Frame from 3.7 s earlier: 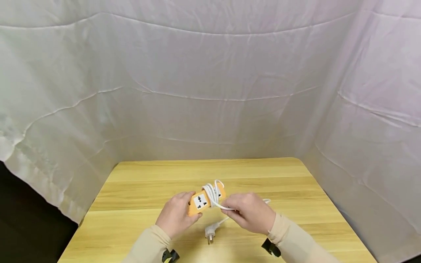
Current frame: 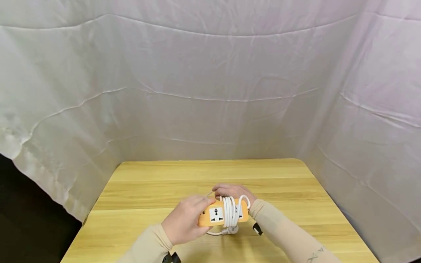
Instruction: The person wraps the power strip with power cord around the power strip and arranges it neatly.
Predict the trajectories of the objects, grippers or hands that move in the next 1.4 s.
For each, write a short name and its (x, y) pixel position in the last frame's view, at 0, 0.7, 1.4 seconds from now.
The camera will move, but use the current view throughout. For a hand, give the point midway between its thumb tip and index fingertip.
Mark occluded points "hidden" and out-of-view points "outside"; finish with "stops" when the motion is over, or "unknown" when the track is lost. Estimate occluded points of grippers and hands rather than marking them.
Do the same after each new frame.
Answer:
orange power strip with white cord: (223, 213) (227, 223) (225, 231)
left hand: (214, 213) (219, 222) (218, 231)
right hand: (219, 200) (220, 198) (224, 188)

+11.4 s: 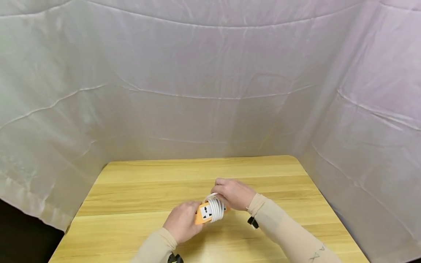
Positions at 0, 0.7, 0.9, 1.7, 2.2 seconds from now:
orange power strip with white cord: (210, 211) (204, 202) (204, 200) (203, 189) (201, 186)
left hand: (204, 214) (200, 206) (200, 204) (198, 196) (197, 193)
right hand: (215, 196) (214, 203) (215, 204) (214, 209) (212, 211)

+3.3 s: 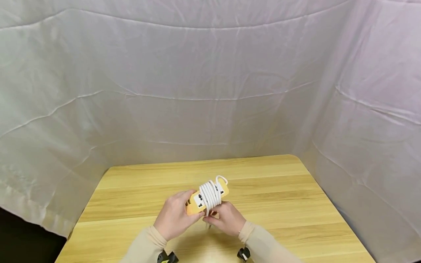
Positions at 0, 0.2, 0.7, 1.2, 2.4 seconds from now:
orange power strip with white cord: (207, 197) (209, 201) (217, 228) (216, 233) (215, 230)
left hand: (202, 202) (205, 207) (211, 227) (208, 229) (209, 232)

